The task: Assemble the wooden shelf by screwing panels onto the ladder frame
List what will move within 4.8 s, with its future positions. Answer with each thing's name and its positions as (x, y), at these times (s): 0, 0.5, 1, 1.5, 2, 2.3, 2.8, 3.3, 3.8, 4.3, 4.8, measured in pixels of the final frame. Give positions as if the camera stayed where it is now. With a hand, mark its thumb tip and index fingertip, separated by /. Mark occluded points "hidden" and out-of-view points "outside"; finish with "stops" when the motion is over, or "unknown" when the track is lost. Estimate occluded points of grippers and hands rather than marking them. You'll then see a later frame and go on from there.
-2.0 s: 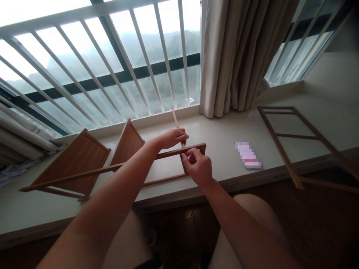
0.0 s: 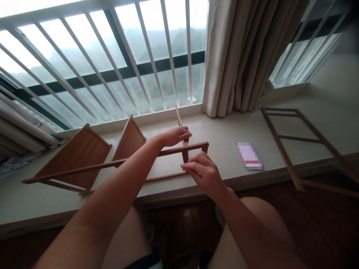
small metal hex key: (187, 164) (190, 157) (189, 160) (189, 158) (189, 159) (189, 156) stops
right hand: (187, 169)/(181, 169) (192, 164)/(189, 165) (188, 165)/(187, 165) (187, 162)/(190, 161) (186, 164)/(187, 165) (189, 163)/(190, 164) (187, 161)/(191, 161) (189, 158)/(195, 162) (194, 156)/(195, 168) (192, 160)/(193, 171) (189, 165)/(199, 172)

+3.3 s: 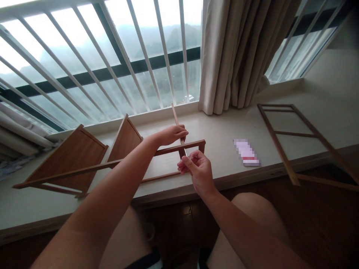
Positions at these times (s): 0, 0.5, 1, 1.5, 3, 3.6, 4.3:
right hand: (185, 157)/(191, 161) (190, 155)/(192, 166) (188, 159)/(189, 170) (186, 164)/(196, 171) (184, 159)/(193, 168) (192, 153)/(188, 167) (186, 159)/(187, 172)

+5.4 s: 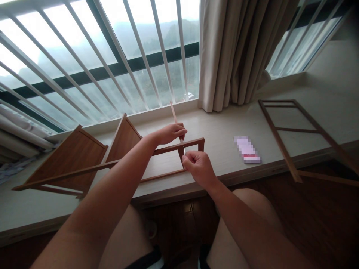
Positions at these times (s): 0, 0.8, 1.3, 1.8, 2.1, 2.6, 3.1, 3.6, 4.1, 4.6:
right hand: (184, 158)/(194, 167) (184, 158)/(195, 164) (184, 156)/(195, 165) (185, 151)/(187, 168) (189, 152)/(188, 165) (184, 157)/(185, 168) (184, 156)/(190, 169) (184, 155)/(189, 168) (187, 149)/(193, 162) (189, 151)/(188, 164)

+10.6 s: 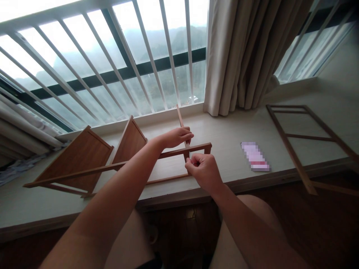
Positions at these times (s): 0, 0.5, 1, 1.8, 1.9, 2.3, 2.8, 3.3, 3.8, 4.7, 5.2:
right hand: (188, 161)/(197, 170) (188, 162)/(197, 169) (190, 156)/(191, 171) (182, 167)/(192, 180) (186, 164)/(197, 176) (187, 162)/(198, 171) (188, 160)/(199, 169) (193, 157)/(193, 171) (194, 156)/(194, 171) (195, 158)/(193, 174) (196, 159)/(191, 170)

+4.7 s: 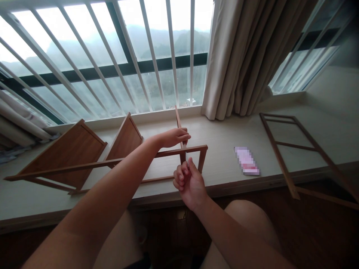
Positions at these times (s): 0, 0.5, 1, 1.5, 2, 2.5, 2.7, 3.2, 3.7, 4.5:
right hand: (191, 159)/(188, 174) (193, 160)/(187, 171) (190, 160)/(187, 171) (184, 162)/(190, 177) (186, 164)/(196, 173) (187, 165)/(195, 173) (187, 165)/(195, 173) (188, 157)/(190, 173) (192, 158)/(192, 175) (192, 158)/(190, 172)

